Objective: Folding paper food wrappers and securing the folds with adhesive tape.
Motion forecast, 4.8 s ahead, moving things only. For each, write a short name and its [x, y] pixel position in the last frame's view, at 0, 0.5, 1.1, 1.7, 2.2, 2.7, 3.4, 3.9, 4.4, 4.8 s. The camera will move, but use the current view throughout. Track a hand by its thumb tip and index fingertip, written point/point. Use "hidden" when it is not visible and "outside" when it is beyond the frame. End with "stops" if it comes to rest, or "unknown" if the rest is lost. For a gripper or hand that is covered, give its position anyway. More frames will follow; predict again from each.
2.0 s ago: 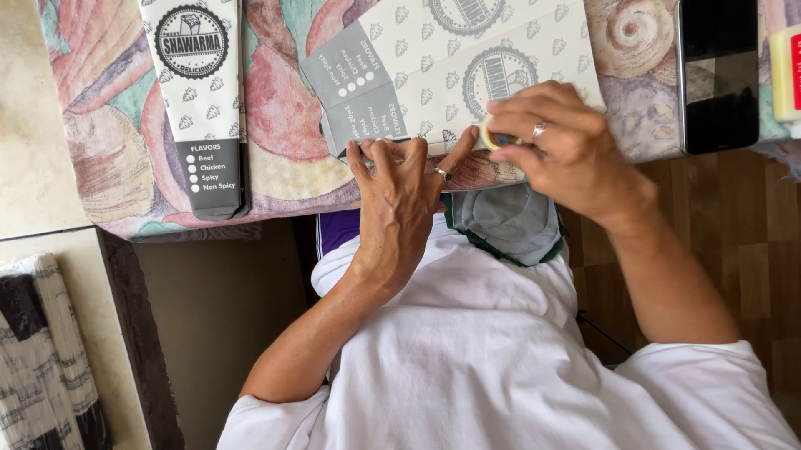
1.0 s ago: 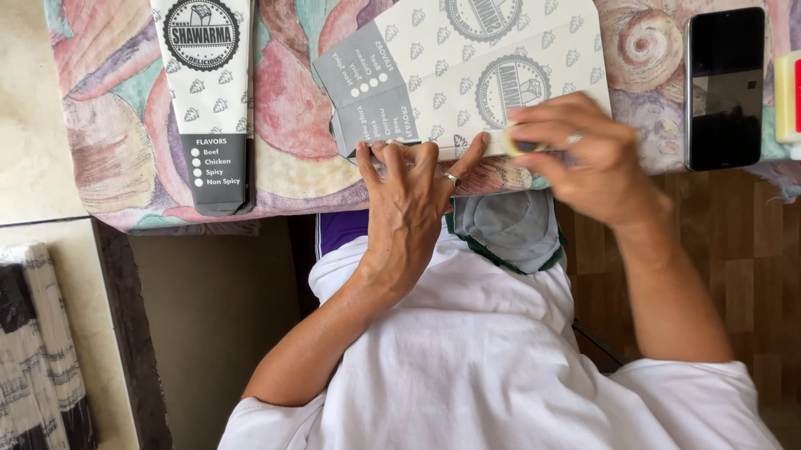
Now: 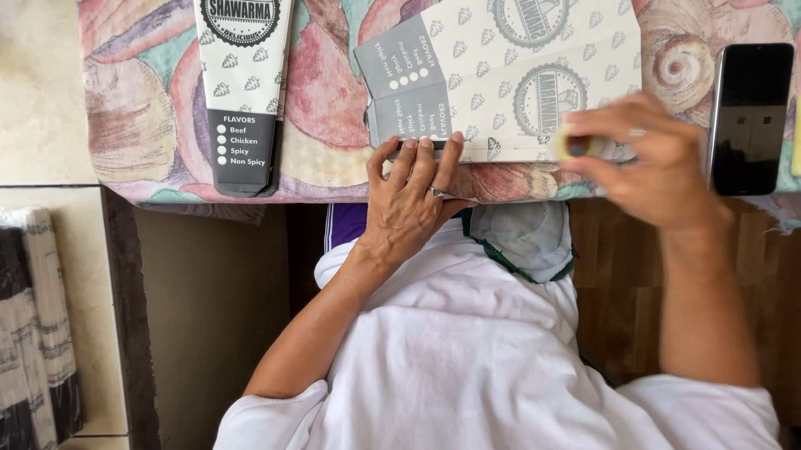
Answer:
small round yellow jar: [573, 145] [489, 150] hidden hidden [339, 122] [326, 118] stops
left hand: [482, 197]/[456, 141] [479, 195]/[454, 140] [502, 166]/[492, 143] [455, 156]/[454, 150] [342, 128]/[343, 109] [400, 141]/[384, 163] [439, 185]/[450, 162] [454, 180]/[452, 158] [486, 181]/[456, 133] [482, 173]/[456, 131]
right hand: [561, 162]/[568, 130] [480, 171]/[496, 120] [521, 155]/[518, 146] [516, 160]/[520, 147] [515, 163]/[522, 149] [513, 155]/[520, 147] [518, 129]/[520, 144] [524, 113]/[520, 146] [500, 57]/[521, 45] outside

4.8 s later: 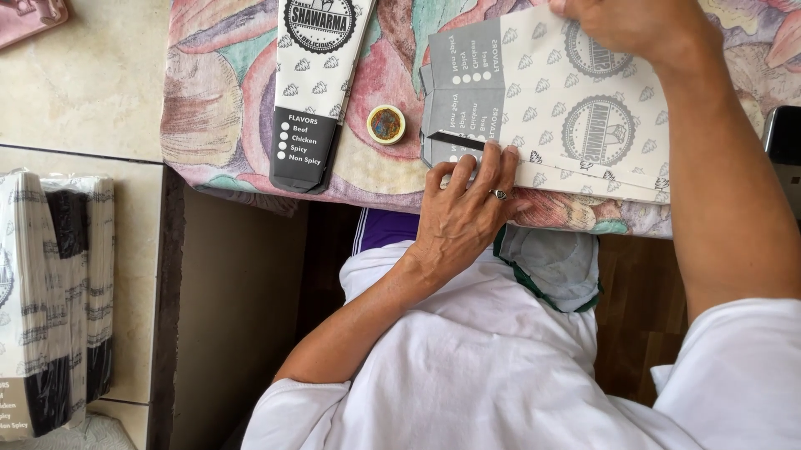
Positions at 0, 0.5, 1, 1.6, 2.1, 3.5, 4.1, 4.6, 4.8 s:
small round yellow jar: [386, 124] [386, 124] [386, 124] [386, 124] [386, 124] [386, 124] [386, 124] [407, 109] [509, 121]
shawarma paper wrapper: [563, 98] [567, 132] [571, 135] [570, 131] [573, 131] [568, 136] [568, 131] [586, 130] [563, 142]
left hand: [530, 193]/[511, 151] [527, 194]/[510, 155] [470, 145]/[479, 134] [471, 139]/[476, 138] [467, 133]/[485, 134] [502, 164]/[516, 144] [531, 239]/[565, 152] [486, 193]/[532, 167] [493, 181]/[558, 155]
right hand: [555, 6]/[576, 13] [549, 143]/[554, 152] [555, 144]/[547, 156] [618, 163]/[619, 169] [648, 173]/[647, 176] [672, 171]/[635, 175] [592, 182]/[622, 164] [399, 113]/[398, 118] [503, 135]/[496, 116]

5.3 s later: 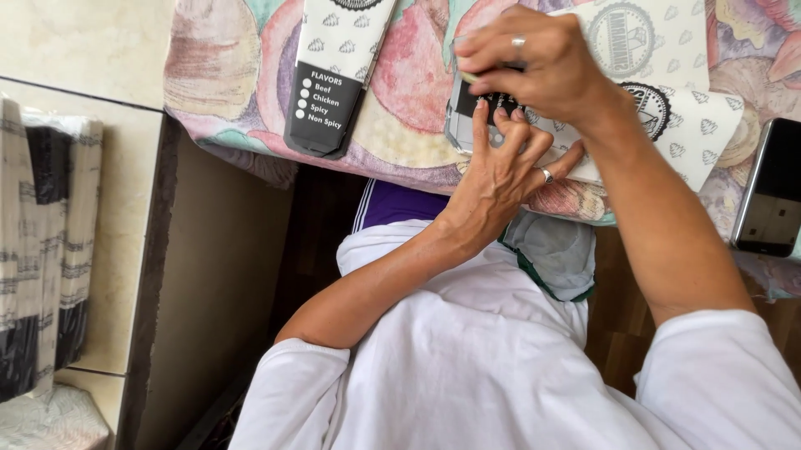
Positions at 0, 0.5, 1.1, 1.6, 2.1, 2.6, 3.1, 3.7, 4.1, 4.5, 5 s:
small round yellow jar: [471, 74] [683, 88] [667, 164] [737, 165] [748, 164] [748, 164] [651, 107] [573, 76] [663, 87] [480, 86] [745, 115]
shawarma paper wrapper: [591, 125] [598, 126] [600, 120] [611, 118] [615, 115] [614, 113] [592, 121] [594, 121] [598, 119] stops
left hand: [518, 167]/[582, 145] [511, 172]/[590, 143] [530, 173]/[594, 144] [589, 203]/[579, 149] [568, 151]/[582, 153] [588, 182]/[621, 152] [562, 181]/[614, 157] [571, 180]/[616, 159] [568, 179]/[617, 157] [575, 180]/[607, 175] [578, 172]/[615, 151]
right hand: [462, 89]/[465, 68] [665, 99]/[680, 86] [645, 180]/[663, 164] [716, 165]/[737, 150] [675, 175]/[681, 176] [684, 173]/[684, 173] [639, 114]/[658, 90] [561, 92]/[562, 69] [645, 99]/[653, 82] [482, 102]/[480, 81] [726, 120]/[739, 101]

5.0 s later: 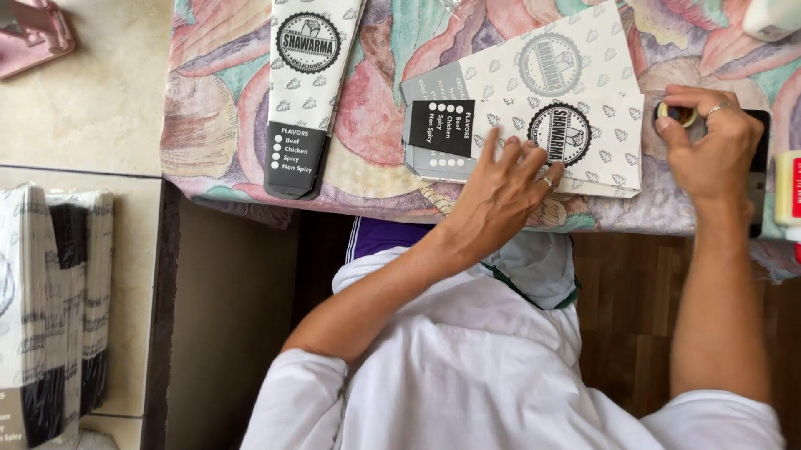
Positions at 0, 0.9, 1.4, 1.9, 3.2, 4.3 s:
shawarma paper wrapper: [526, 138] [324, 69] [312, 83] [308, 96] stops
shawarma paper wrapper: [519, 72] [519, 72] [519, 72] [533, 122] [533, 118] [531, 116]
left hand: [526, 185]/[555, 162] [284, 59]/[300, 45] [333, 93]/[290, 65] [504, 190]/[498, 165] [513, 176]/[504, 172] [501, 163]/[501, 170]
right hand: [661, 120]/[667, 102] [662, 119]/[672, 101] [646, 133]/[660, 115] [583, 182]/[594, 178] [587, 186]/[591, 178] [530, 181]/[548, 168]

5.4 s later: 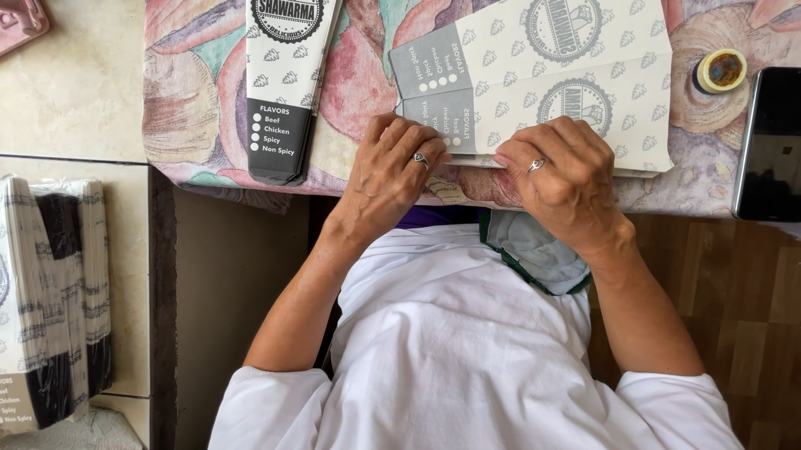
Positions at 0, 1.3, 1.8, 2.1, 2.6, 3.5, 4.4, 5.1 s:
left hand: [453, 147]/[442, 148] [420, 136]/[408, 145] [424, 134]/[408, 144] [423, 135]/[410, 144] [420, 136]/[406, 143] [478, 194]/[490, 148] [488, 223]/[524, 149] [490, 223]/[546, 148]
right hand: [498, 150]/[507, 153] [486, 145]/[495, 151] [489, 142]/[489, 138] [493, 141]/[491, 139] [494, 141]/[492, 138] [529, 147]/[541, 142] [533, 149]/[557, 149] [564, 153]/[585, 146]

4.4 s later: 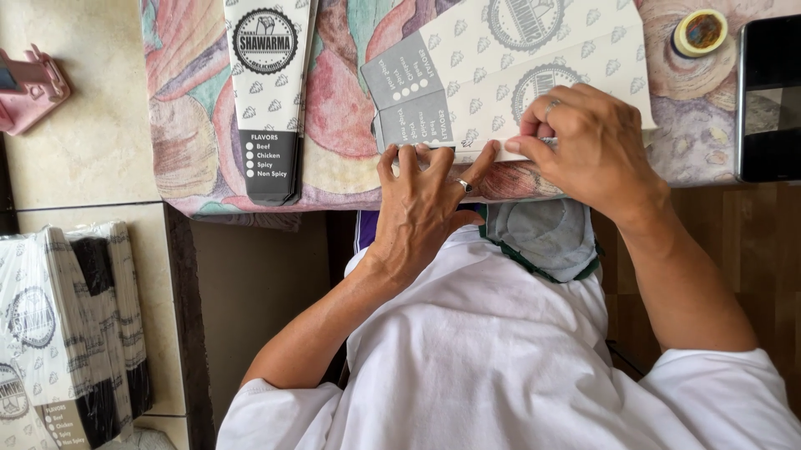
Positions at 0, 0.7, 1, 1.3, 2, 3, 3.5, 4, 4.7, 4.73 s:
small round yellow jar: [698, 34] [698, 34] [698, 34] [698, 34] [698, 34] [693, 33] [628, 137] [651, 130] [557, 144] [537, 146]
left hand: [478, 218]/[496, 142] [481, 217]/[517, 138] [480, 216]/[518, 136] [478, 215]/[518, 136] [455, 176]/[519, 135] [449, 182]/[515, 138] [425, 173]/[511, 136] [433, 176]/[512, 135] [461, 186]/[504, 135] [473, 195]/[501, 137]
right hand: [511, 139]/[533, 137] [542, 139]/[561, 130] [550, 137]/[573, 130] [576, 133]/[591, 131] [576, 133]/[597, 125] [655, 55]/[684, 38] [598, 144]/[616, 131] [614, 138]/[637, 122] [550, 153]/[561, 137] [530, 157]/[540, 139]

